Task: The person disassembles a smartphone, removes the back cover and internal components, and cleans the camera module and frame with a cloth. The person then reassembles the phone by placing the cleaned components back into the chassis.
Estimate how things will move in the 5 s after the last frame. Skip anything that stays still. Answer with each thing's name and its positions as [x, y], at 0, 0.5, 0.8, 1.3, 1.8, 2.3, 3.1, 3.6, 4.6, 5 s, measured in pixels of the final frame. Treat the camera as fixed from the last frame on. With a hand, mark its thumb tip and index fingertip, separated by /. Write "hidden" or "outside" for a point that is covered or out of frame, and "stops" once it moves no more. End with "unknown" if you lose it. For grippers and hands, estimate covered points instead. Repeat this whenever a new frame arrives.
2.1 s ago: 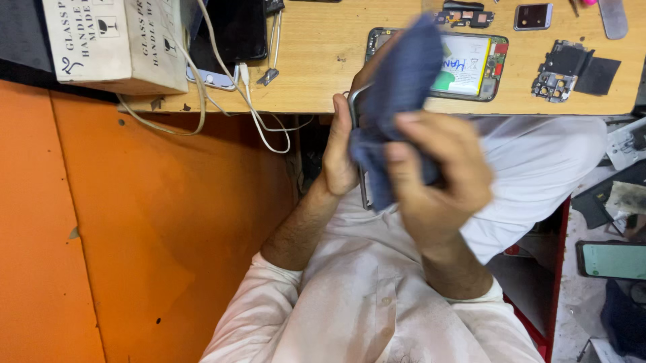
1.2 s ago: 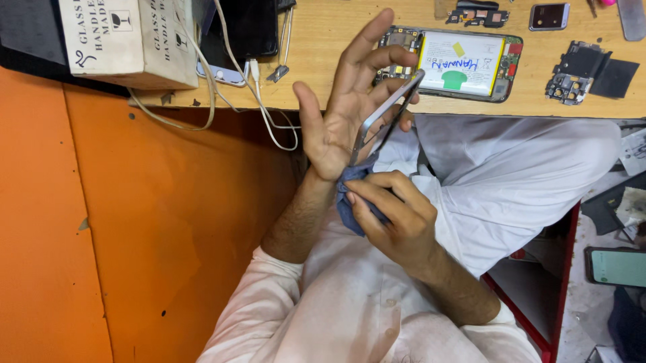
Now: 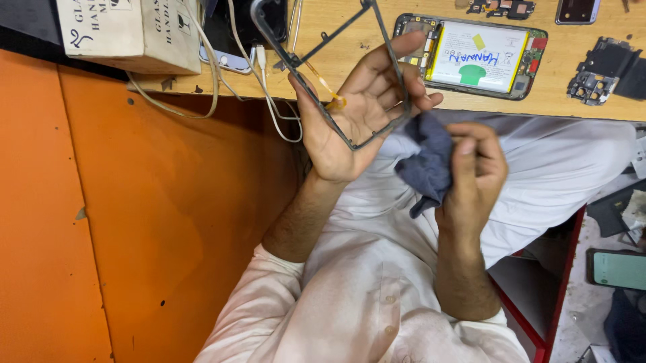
blue cleaning cloth: [426, 163] [397, 111] [405, 122] [387, 158] [386, 137] [417, 139] [438, 147] [517, 143] [499, 108] [439, 95]
gray hollow phone frame: [331, 66] [335, 61] [338, 61] [363, 65] [354, 64] [354, 70] [362, 74] [419, 71] [426, 50] [418, 49]
left hand: [278, 81]/[406, 60] [275, 97]/[405, 51] [283, 95]/[412, 74] [319, 101]/[422, 88] [289, 98]/[413, 87] [310, 101]/[425, 99] [317, 67]/[402, 87] [378, 36]/[402, 117] [387, 123]/[384, 43] [378, 122]/[371, 81]
right hand: [463, 140]/[453, 132] [399, 132]/[395, 120] [399, 135]/[407, 119] [368, 162]/[378, 151] [372, 161]/[376, 152] [415, 128]/[429, 122] [470, 128]/[477, 127] [580, 127]/[555, 143] [496, 116]/[511, 102] [421, 116]/[412, 88]

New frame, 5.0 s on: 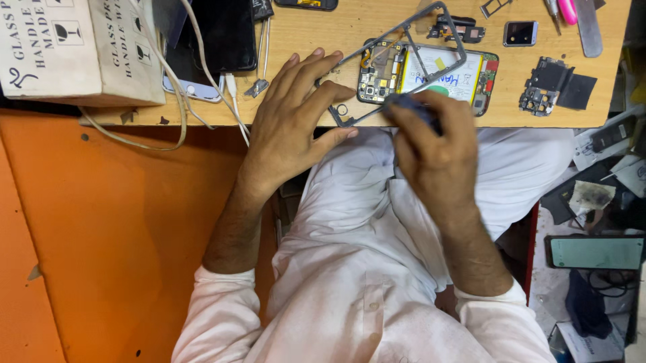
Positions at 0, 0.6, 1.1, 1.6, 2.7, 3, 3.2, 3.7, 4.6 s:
blue cleaning cloth: [412, 111] [379, 128] [453, 98] [453, 93] [439, 78] [453, 104] [417, 115] [372, 131] [387, 70]
gray hollow phone frame: [389, 66] [399, 69] [401, 67] [399, 64] [393, 71] [398, 71] [398, 72] [401, 71] [398, 78]
left hand: [353, 137]/[344, 97] [357, 133]/[343, 109] [361, 131]/[343, 115] [361, 129]/[348, 114] [363, 130]/[344, 115] [360, 132]/[343, 117] [359, 132]/[344, 117] [341, 130]/[337, 93] [355, 142]/[329, 58]
right hand: [396, 130]/[386, 106] [385, 144]/[379, 123] [456, 102]/[458, 73] [469, 97]/[469, 65] [434, 88]/[428, 59] [470, 115]/[464, 86] [416, 137]/[410, 108] [365, 160]/[354, 133] [383, 95]/[375, 61]

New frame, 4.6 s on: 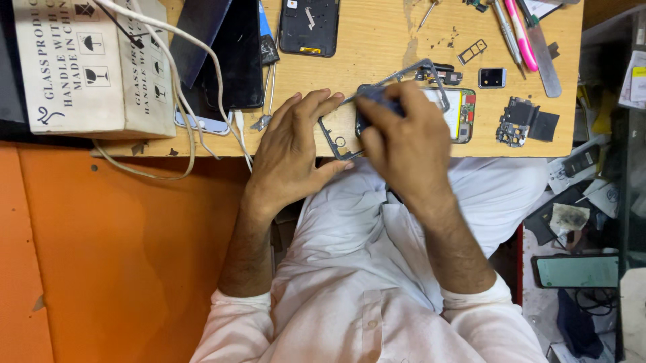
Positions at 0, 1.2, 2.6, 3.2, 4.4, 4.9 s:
blue cleaning cloth: [373, 103] [407, 126] [193, 37] stops
gray hollow phone frame: [384, 109] [377, 106] [556, 120] [411, 93] [404, 98] [403, 98]
open phone body with white battery: [419, 115] hidden [417, 115] [403, 112] [404, 102] [403, 105]
left hand: [349, 166]/[322, 94] [347, 158]/[317, 93] [386, 163]/[386, 113] [351, 130]/[360, 86] [354, 129]/[368, 114] [354, 134]/[364, 123]
right hand: [372, 124]/[363, 95] [457, 132]/[499, 110] [513, 176]/[549, 126] [422, 143]/[411, 109] [416, 140]/[402, 120] [420, 141]/[412, 108]

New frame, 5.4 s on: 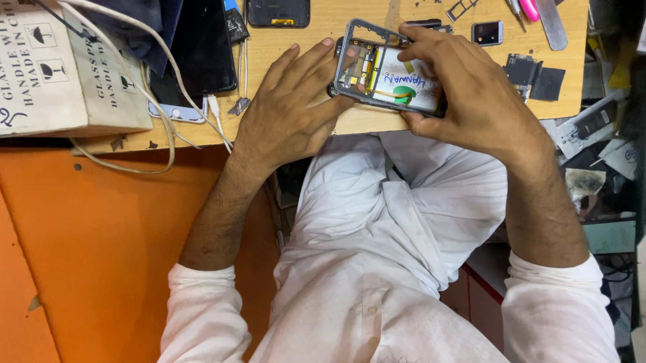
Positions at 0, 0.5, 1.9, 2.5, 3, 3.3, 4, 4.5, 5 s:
gray hollow phone frame: [394, 71] [416, 69] [392, 73] [394, 78] [393, 79] [393, 77] [385, 78] [390, 83] [397, 82]
open phone body with white battery: [392, 78] [417, 75] [384, 77] [386, 81] [383, 82] [385, 80] [381, 82] [390, 84] [403, 81]
black motherboard cover plate with flap: [531, 78] [531, 78] outside [362, 60] [358, 74] [358, 79] [352, 83] [353, 88] [364, 79]
left hand: [337, 112]/[351, 99] [341, 96]/[336, 86] [329, 105]/[319, 98] [331, 106]/[324, 93] [330, 111]/[323, 91] [331, 115]/[325, 92] [326, 119]/[319, 57] [329, 114]/[325, 54] [350, 127]/[346, 44]
right hand: [411, 113]/[407, 55] [444, 120]/[459, 48] [380, 13]/outside [343, 26]/[331, 29] [338, 28]/[330, 28] [340, 50]/[330, 41] [374, 125]/[347, 41] [380, 125]/[349, 48] [411, 99]/[404, 36]

